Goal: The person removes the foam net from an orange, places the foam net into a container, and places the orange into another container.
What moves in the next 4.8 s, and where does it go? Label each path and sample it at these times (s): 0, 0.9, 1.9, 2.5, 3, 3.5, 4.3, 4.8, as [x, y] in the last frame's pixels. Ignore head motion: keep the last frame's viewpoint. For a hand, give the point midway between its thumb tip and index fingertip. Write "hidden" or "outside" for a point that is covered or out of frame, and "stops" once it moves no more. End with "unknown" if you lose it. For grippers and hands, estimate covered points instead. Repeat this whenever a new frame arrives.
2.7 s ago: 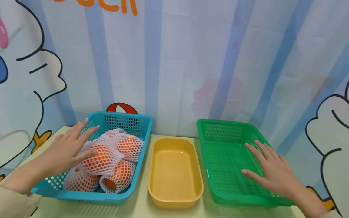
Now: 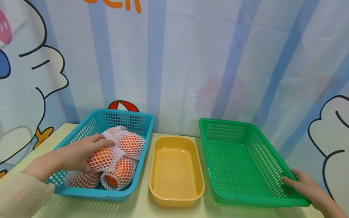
orange: [101, 157] [103, 150] [114, 142] [125, 141] [134, 139] [140, 139] [147, 139] [155, 139]
white foam net: [105, 157] [108, 150] [119, 142] [130, 142] [138, 140] [144, 140] [151, 140] [159, 140]
left hand: [112, 155] [113, 148] [125, 140] [135, 139] [142, 138] [146, 137] [153, 137] [159, 136]
right hand: [274, 170] [274, 171] [273, 171] [272, 172] [272, 170] [275, 167] [274, 148] [261, 140]

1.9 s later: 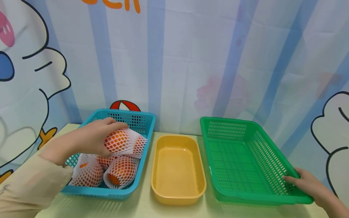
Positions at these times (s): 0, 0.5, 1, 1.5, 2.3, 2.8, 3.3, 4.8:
orange: [116, 141] [127, 140] [136, 138] [141, 139] [149, 138] [156, 138] [165, 139] [188, 132]
white foam net: [121, 142] [131, 141] [139, 140] [145, 139] [153, 139] [160, 139] [169, 139] [192, 132]
left hand: [126, 139] [136, 138] [144, 137] [147, 136] [154, 136] [160, 136] [169, 136] [190, 130]
right hand: [275, 169] [275, 170] [275, 168] [277, 165] [275, 146] [263, 138] [248, 132] [220, 127]

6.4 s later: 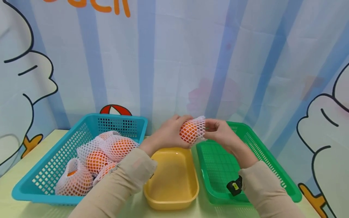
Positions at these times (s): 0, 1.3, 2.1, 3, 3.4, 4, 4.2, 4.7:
orange: [189, 131] [194, 130] [196, 130] [203, 129] [215, 133] [218, 134] [217, 136] [215, 144]
white foam net: [193, 130] [195, 129] [193, 131] [195, 128] [184, 134] [175, 150] [176, 151] [173, 155]
left hand: [191, 130] [194, 128] [186, 127] [181, 129] [169, 132] [165, 142] [162, 145] [159, 150]
right hand: [197, 127] [193, 127] [196, 127] [202, 125] [209, 128] [213, 129] [212, 131] [208, 139]

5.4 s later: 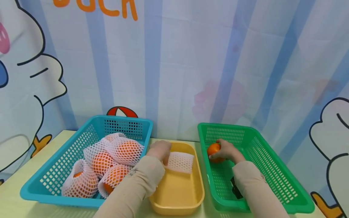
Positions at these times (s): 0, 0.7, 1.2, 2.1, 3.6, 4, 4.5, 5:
left hand: [168, 155] [177, 139] [167, 134] [133, 142] [136, 147] stops
right hand: [210, 146] [212, 143] [224, 134] [274, 151] [279, 171] stops

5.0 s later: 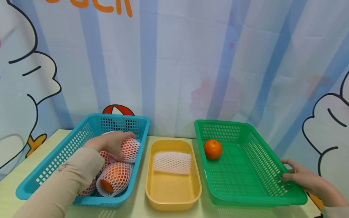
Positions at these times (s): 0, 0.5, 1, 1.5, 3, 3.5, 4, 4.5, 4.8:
orange: [128, 149] [127, 146] [126, 144] [126, 139] [134, 134] [141, 133] [146, 134] [150, 134] [153, 135]
white foam net: [130, 150] [129, 147] [128, 145] [128, 140] [137, 135] [144, 135] [148, 135] [153, 136] [156, 136]
left hand: [134, 145] [133, 143] [133, 140] [132, 135] [139, 130] [146, 131] [151, 131] [154, 132] [156, 132]

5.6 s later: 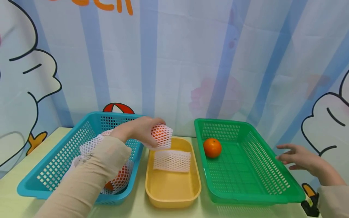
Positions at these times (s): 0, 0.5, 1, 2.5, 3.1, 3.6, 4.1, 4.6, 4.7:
orange: [158, 135] [162, 136] [166, 135] [179, 133] [183, 133] [187, 132] [191, 130] [191, 127] [192, 125]
white foam net: [161, 137] [165, 138] [169, 137] [182, 134] [186, 134] [189, 133] [193, 131] [194, 128] [195, 127]
left hand: [162, 133] [165, 133] [169, 133] [181, 130] [185, 130] [188, 129] [191, 127] [193, 125] [194, 124]
right hand: [269, 148] [265, 145] [258, 142] [230, 131] [216, 128] [207, 128] [201, 128] [198, 123] [198, 122]

